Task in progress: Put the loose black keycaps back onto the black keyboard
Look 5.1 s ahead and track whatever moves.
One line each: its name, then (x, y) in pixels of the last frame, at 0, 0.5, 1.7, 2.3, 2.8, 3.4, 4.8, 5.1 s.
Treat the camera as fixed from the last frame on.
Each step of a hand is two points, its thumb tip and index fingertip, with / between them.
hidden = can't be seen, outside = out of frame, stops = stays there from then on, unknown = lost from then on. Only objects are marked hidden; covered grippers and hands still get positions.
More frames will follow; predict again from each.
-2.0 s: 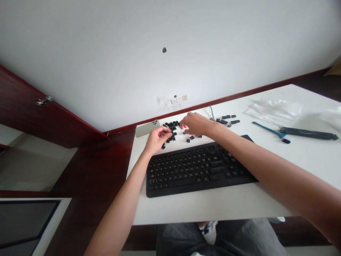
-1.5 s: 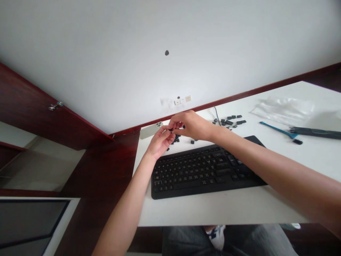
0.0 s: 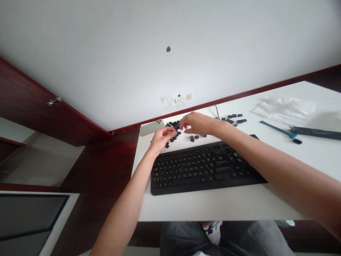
small black keycap: (176, 132) (171, 126) (193, 124) hidden hidden hidden hidden hidden
small black keycap: hidden hidden (164, 142) (173, 134) (172, 131) (183, 133) hidden hidden
small black keycap: hidden hidden hidden hidden hidden (167, 139) (163, 124) (170, 128)
left hand: (177, 133)/(175, 132) (171, 127)/(167, 134) (171, 147)/(168, 145) (175, 134)/(174, 136) (170, 131)/(166, 136) (173, 140)/(171, 139) (162, 121)/(158, 132) (169, 125)/(166, 133)
right hand: (188, 129)/(182, 131) (176, 128)/(168, 125) (199, 124)/(191, 126) (184, 129)/(177, 129) (176, 133)/(171, 132) (187, 132)/(183, 133) (176, 127)/(168, 122) (174, 130)/(165, 127)

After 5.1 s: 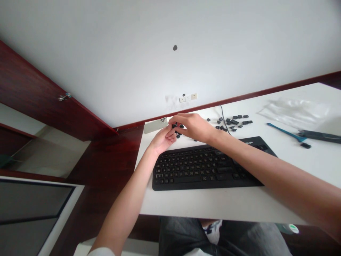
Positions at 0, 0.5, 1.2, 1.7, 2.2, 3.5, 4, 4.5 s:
small black keycap: (174, 126) (199, 122) (202, 127) (199, 127) hidden hidden hidden hidden
small black keycap: hidden hidden hidden hidden hidden hidden (159, 140) (169, 136)
left hand: (173, 123)/(169, 131) (169, 131)/(169, 132) (165, 138)/(164, 137) (164, 139)/(163, 138) (167, 143)/(167, 142) (164, 134)/(164, 135) (165, 142)/(165, 141) (170, 136)/(170, 133)
right hand: (177, 128)/(169, 125) (202, 123)/(196, 125) (207, 128)/(200, 129) (205, 126)/(199, 126) (200, 126)/(195, 129) (186, 135)/(183, 136) (186, 139)/(182, 137) (173, 141)/(172, 139)

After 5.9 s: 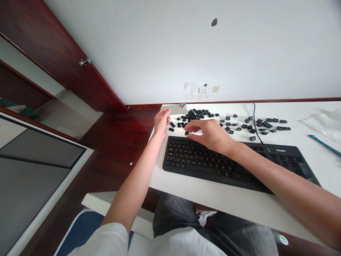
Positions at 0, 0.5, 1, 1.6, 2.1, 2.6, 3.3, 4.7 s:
small black keycap: (187, 133) (176, 147) (175, 150) (175, 151) hidden hidden hidden hidden
wide black keycap: hidden hidden hidden hidden hidden (174, 126) (173, 123) (188, 122)
left hand: (172, 110)/(170, 112) (170, 111)/(169, 113) (169, 111)/(168, 114) (171, 111)/(170, 115) (172, 111)/(171, 114) (176, 131)/(178, 128) (180, 127)/(179, 124) (186, 119)/(187, 118)
right hand: (190, 135)/(186, 132) (181, 148)/(175, 147) (178, 149)/(175, 151) (180, 151)/(179, 157) (181, 155)/(179, 158) (188, 142)/(187, 147) (199, 126)/(195, 129) (211, 125)/(205, 124)

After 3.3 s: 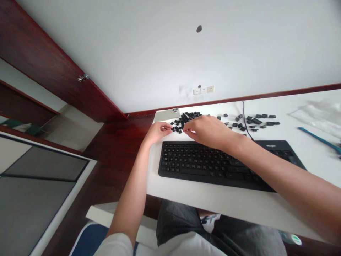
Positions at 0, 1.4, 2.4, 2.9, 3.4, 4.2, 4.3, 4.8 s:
wide black keycap: (165, 129) (177, 127) (181, 130) (183, 131) (230, 111) (227, 114) stops
long black keycap: hidden hidden hidden hidden (167, 129) (172, 125) (174, 124) (182, 129)
left hand: (173, 132)/(173, 129) (177, 124)/(178, 123) (181, 127)/(185, 125) (182, 127)/(186, 125) (166, 129)/(169, 125) (171, 123)/(173, 122) (171, 121)/(175, 122) (178, 126)/(184, 126)
right hand: (188, 129)/(186, 132) (202, 127)/(197, 126) (187, 130)/(183, 130) (188, 131)/(185, 130) (231, 113)/(230, 111) (221, 110)/(218, 108) (211, 113)/(207, 110) (183, 132)/(181, 129)

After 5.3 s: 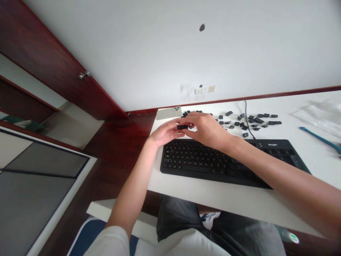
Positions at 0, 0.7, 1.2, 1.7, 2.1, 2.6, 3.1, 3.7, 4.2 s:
long black keycap: (182, 127) (169, 161) (168, 163) hidden hidden hidden hidden hidden hidden
left hand: (178, 123)/(186, 121) (172, 116)/(173, 117) (171, 116)/(172, 116) (172, 117)/(171, 117) (175, 119)/(174, 117) (173, 119)/(171, 116) (171, 117)/(170, 117) (176, 129)/(176, 127) (176, 126)/(176, 128)
right hand: (184, 130)/(178, 126) (169, 162)/(167, 163) (169, 163)/(171, 166) (172, 167)/(171, 171) (170, 166)/(170, 168) (171, 164)/(169, 165) (170, 165)/(170, 167) (172, 161)/(173, 163) (192, 120)/(187, 123)

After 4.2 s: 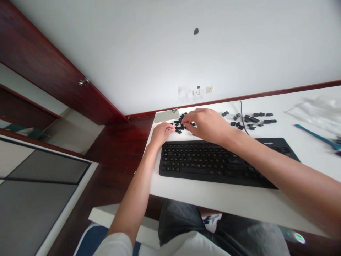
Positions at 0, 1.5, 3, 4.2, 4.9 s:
black keycap: hidden hidden (172, 128) (184, 126) (185, 126)
left hand: (174, 129)/(174, 130) (170, 125)/(170, 124) (172, 130)/(173, 127) (185, 129)/(182, 122) (183, 126)/(182, 122)
right hand: (187, 123)/(183, 126) (206, 113)/(197, 112) (216, 115)/(211, 115) (189, 128)/(186, 126) (186, 128)/(182, 129)

